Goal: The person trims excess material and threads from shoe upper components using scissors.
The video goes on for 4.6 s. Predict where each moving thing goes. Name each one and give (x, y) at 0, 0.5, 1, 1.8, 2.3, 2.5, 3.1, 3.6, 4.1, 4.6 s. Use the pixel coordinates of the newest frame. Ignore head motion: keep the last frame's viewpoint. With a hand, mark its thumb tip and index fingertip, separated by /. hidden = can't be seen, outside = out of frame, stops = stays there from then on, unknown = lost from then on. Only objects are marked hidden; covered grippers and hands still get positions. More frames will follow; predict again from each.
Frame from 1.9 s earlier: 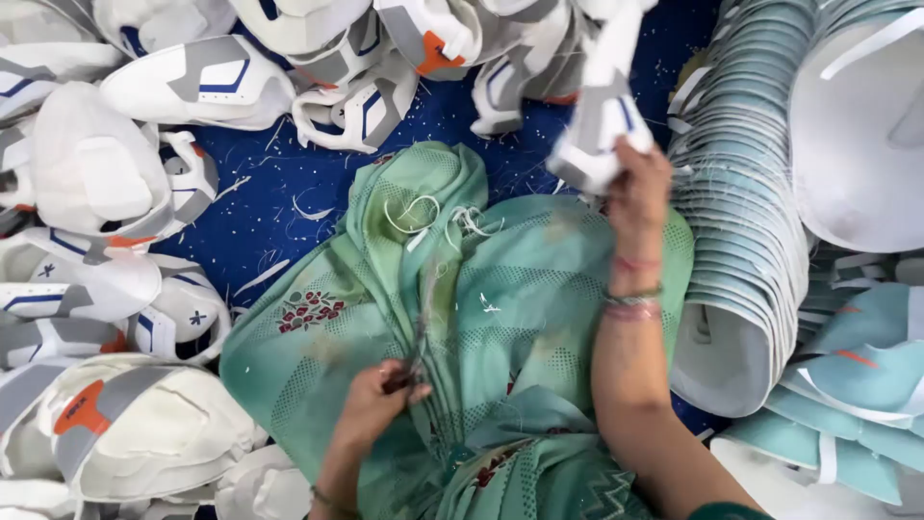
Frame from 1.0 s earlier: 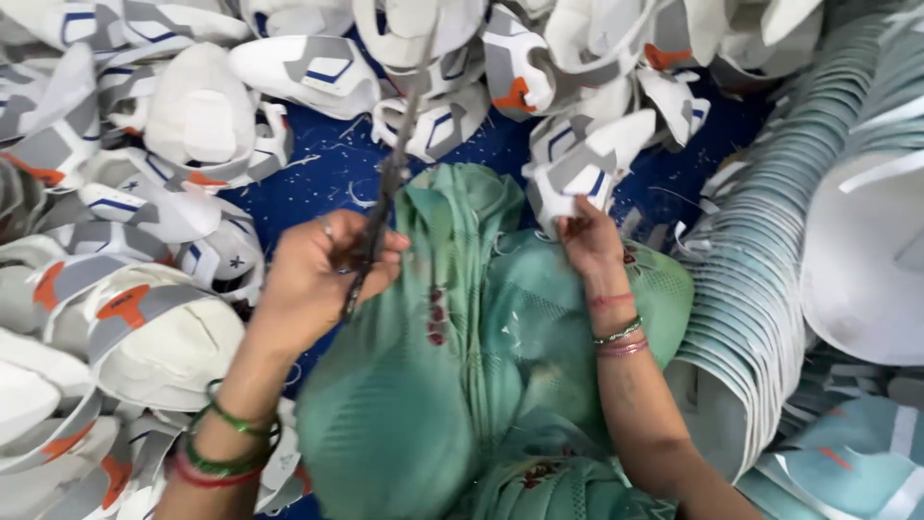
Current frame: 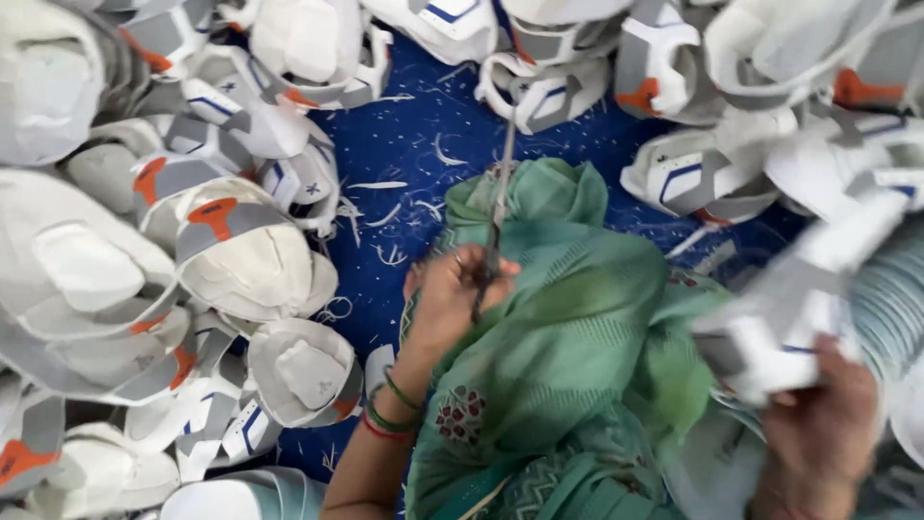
large metal scissors: (495, 224) (499, 203) (388, 252) (472, 276) (422, 257) (435, 283) (384, 264) (379, 342) (426, 227) (366, 276)
white shoe upper with grey, blue and orange trim: (791, 306) (567, 373) (570, 342) (566, 333) (557, 343) (553, 344) (546, 353) (561, 359) (545, 346) (546, 337)
white shoe upper with grey, blue and orange trim: (852, 166) (734, 208) (693, 230) stops
left hand: (506, 287)/(497, 276) (498, 241)/(476, 220) (385, 295)/(370, 275) (502, 335)/(484, 303) (417, 293)/(407, 280) (412, 318)/(405, 303) (376, 301)/(364, 283) (364, 375)/(350, 369) (415, 267)/(398, 252) (366, 311)/(354, 303)
right hand: (830, 350)/(813, 357) (592, 457)/(607, 462) (591, 438)/(598, 410) (565, 413)/(573, 375) (570, 326)/(566, 287) (586, 302)/(574, 272) (568, 286)/(579, 286) (583, 285)/(588, 284) (571, 294)/(570, 282) (585, 309)/(580, 295)

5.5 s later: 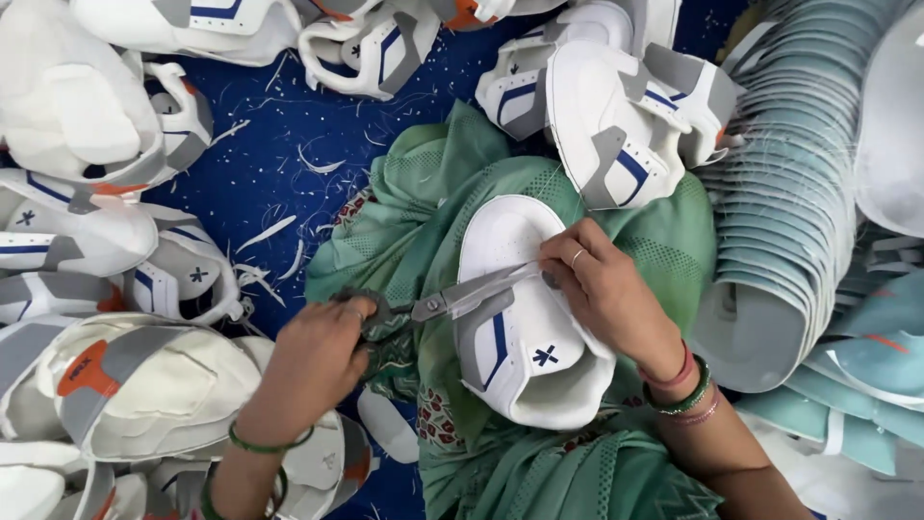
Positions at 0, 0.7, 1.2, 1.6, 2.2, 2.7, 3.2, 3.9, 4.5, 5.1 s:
large metal scissors: (430, 306) (394, 302) (410, 313) (422, 295) (439, 276) (455, 298) (429, 258) (384, 342) (383, 343) (391, 338)
white shoe upper with grey, blue and orange trim: (528, 315) (528, 328) (529, 329) (535, 322) (557, 304) (535, 312) (528, 321) (500, 332) stops
left hand: (359, 349)/(367, 310) (331, 346)/(332, 309) (340, 347)/(353, 309) (363, 324)/(373, 295) (460, 333)/(444, 326) (457, 349)/(448, 333) (474, 324)/(456, 313) (317, 362)/(322, 336) (311, 368)/(315, 343) (322, 359)/(328, 335)
right hand: (547, 269)/(543, 256) (522, 293)/(495, 279) (508, 277)/(510, 270) (557, 229)/(553, 226) (623, 391)/(610, 306) (536, 285)/(519, 248) (549, 293)/(534, 280) (510, 319)/(507, 305) (500, 321)/(491, 310) (502, 299)/(504, 299)

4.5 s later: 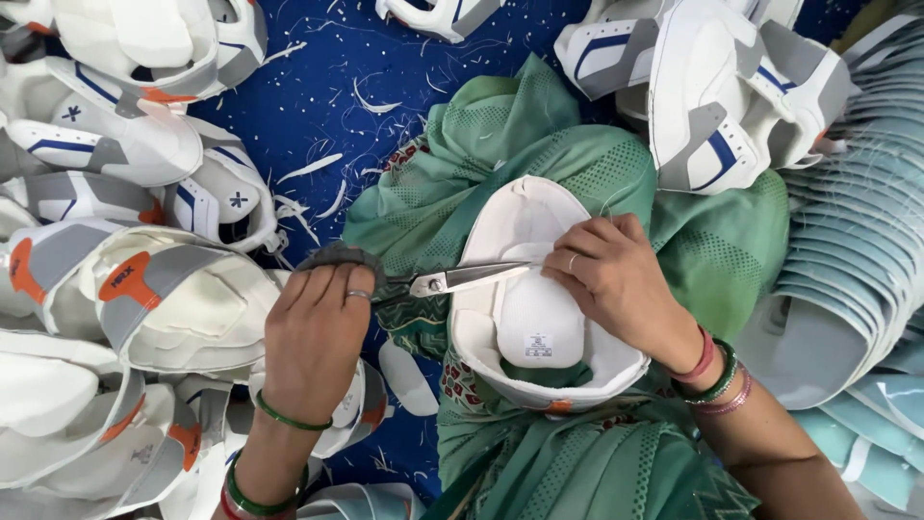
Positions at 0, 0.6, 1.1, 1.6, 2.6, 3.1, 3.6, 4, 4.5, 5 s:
large metal scissors: (430, 285) (438, 281) (439, 278) (434, 269) (252, 131) (202, 32) (342, 36) (521, 72) (586, 243) (575, 261)
white shoe upper with grey, blue and orange trim: (543, 293) (541, 295) (537, 297) (531, 293) (412, 171) (393, 126) (488, 156) (635, 171) (781, 142) (727, 159)
left hand: (354, 298)/(362, 274) (365, 291)/(375, 268) (365, 290)/(375, 265) (356, 278)/(367, 255) (348, 194)/(325, 176) (330, 145)/(295, 117) (435, 151)/(417, 109) (567, 162)/(541, 146) (560, 309)/(537, 253) (569, 326)/(569, 285)
right hand: (554, 281)/(547, 268) (558, 259)/(560, 259) (562, 257)/(561, 261) (573, 236)/(567, 240) unknown

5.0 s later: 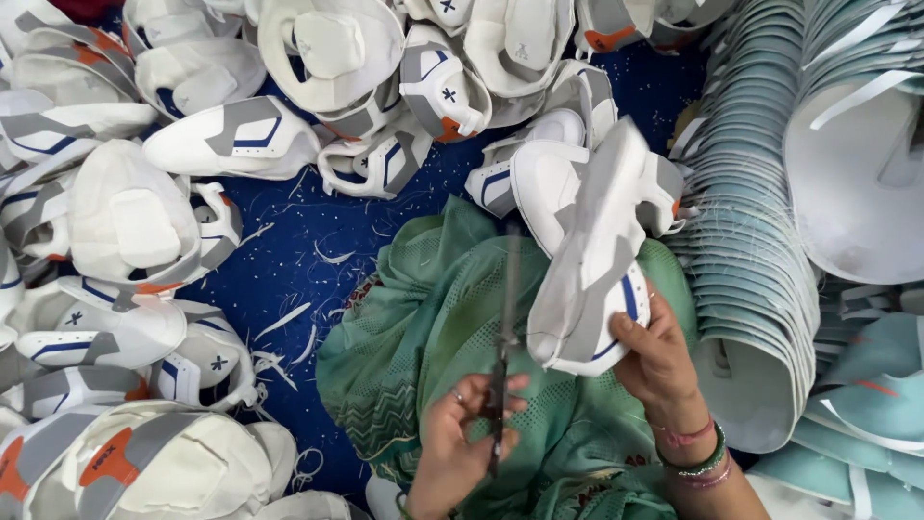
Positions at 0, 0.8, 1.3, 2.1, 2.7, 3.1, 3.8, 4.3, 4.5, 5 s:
large metal scissors: (502, 361) (541, 389) (599, 377) (573, 361) (473, 320) (484, 322) (457, 349) (444, 308) (440, 317) (433, 385)
white shoe upper with grey, blue and orange trim: (592, 257) (619, 253) (630, 250) (620, 268) (600, 257) (594, 259) (604, 241) (554, 255) (553, 258) (559, 243)
left hand: (511, 422)/(504, 383) (531, 452)/(544, 412) (597, 478)/(603, 439) (584, 454)/(578, 423) (530, 359)/(494, 311) (531, 341)/(501, 315) (548, 369)/(508, 314) (508, 326)/(486, 320) (507, 336)/(483, 327) (451, 422)/(439, 393)
right hand: (616, 317)/(608, 266) (662, 296)/(648, 253) (660, 311)/(654, 261) (639, 332)/(634, 289) (650, 273)/(617, 244) (625, 332)/(612, 277) (740, 222)/(680, 201) (635, 277)/(592, 228) (602, 298)/(594, 248) (656, 216)/(617, 184)

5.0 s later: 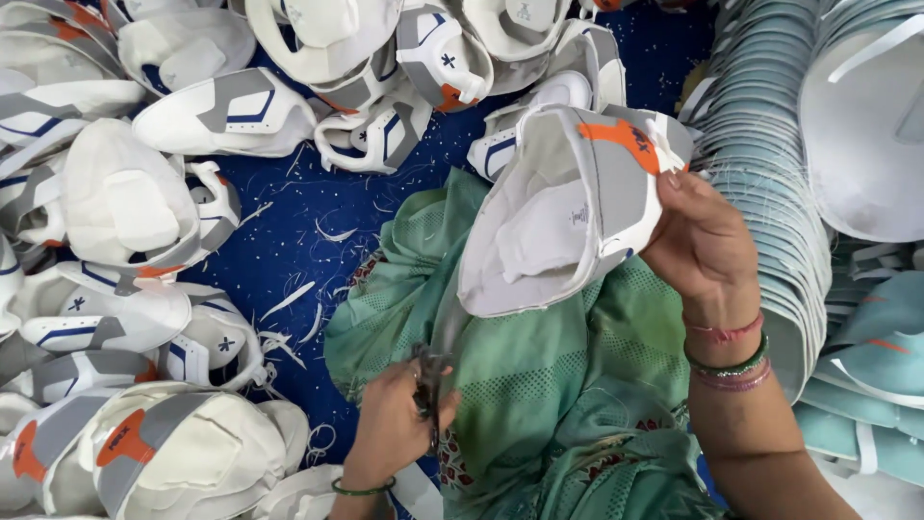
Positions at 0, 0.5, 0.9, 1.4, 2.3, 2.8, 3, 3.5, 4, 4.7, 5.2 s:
large metal scissors: (436, 361) (489, 350) (501, 357) (508, 359) (518, 361) (514, 359) (515, 358) (520, 359) (512, 353) (510, 363) (503, 354)
white shoe upper with grey, blue and orange trim: (563, 209) (542, 217) (537, 220) (533, 224) (535, 239) (546, 222) (534, 237) (515, 250) (521, 236) (548, 218) (550, 204)
left hand: (456, 397)/(442, 369) (467, 383)/(448, 371) (490, 402)/(459, 385) (489, 415)/(463, 384) (503, 419)/(478, 391) (514, 420)/(488, 407) (517, 410)/(492, 407) (528, 422)/(488, 422) (518, 409)/(485, 415) (509, 431)/(470, 427) (510, 428)/(501, 414)
right hand: (667, 177)/(623, 144) (643, 201)/(611, 194) (636, 224)/(607, 183) (637, 243)/(610, 194) (632, 264)/(614, 218) (615, 278)/(620, 221) (608, 295)/(598, 246) (613, 276)/(581, 227) (595, 286)/(584, 230) (616, 278)/(589, 235) (576, 316)/(563, 285)

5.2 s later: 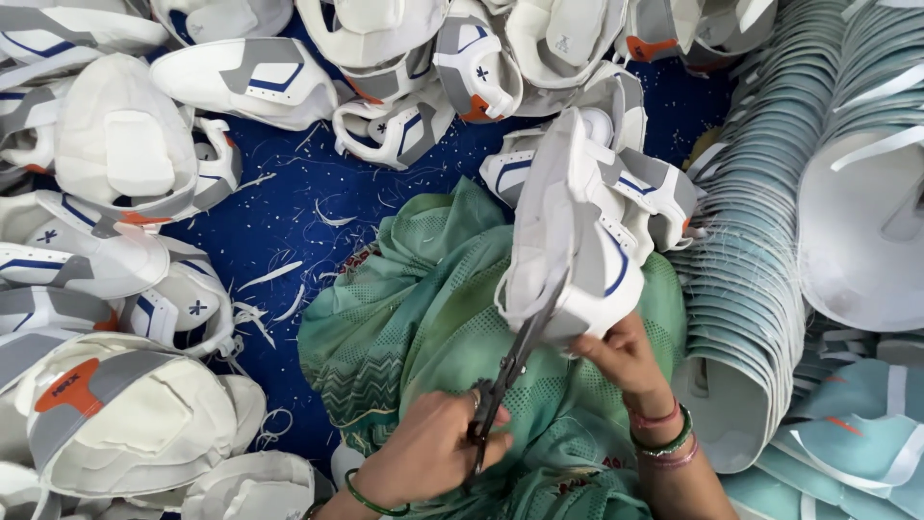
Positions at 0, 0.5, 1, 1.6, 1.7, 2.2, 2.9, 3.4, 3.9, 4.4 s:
large metal scissors: (510, 368) (496, 365) (491, 348) (464, 339) (479, 350) (510, 352) (513, 388) (521, 378) (514, 361) (429, 331)
white shoe upper with grey, blue and orange trim: (575, 231) (586, 224) (589, 231) (612, 240) (609, 251) (599, 257) (594, 245) (595, 241) (613, 236) (601, 266)
left hand: (507, 443)/(497, 428) (496, 429)/(486, 439) (501, 407)/(489, 411) (496, 400)/(498, 391) (502, 406)/(486, 385) (516, 414)/(469, 396) (509, 460)/(464, 433) (516, 433)/(480, 429) (511, 417)/(492, 419) (474, 381)/(478, 382)
right hand: (580, 344)/(571, 312) (558, 342)/(560, 305) (544, 340)/(545, 325) (585, 328)/(588, 288) (609, 331)/(613, 276) (583, 363)/(575, 328) (637, 343)/(625, 281) (607, 357)/(601, 309) (579, 345)/(580, 315) (643, 356)/(629, 303)

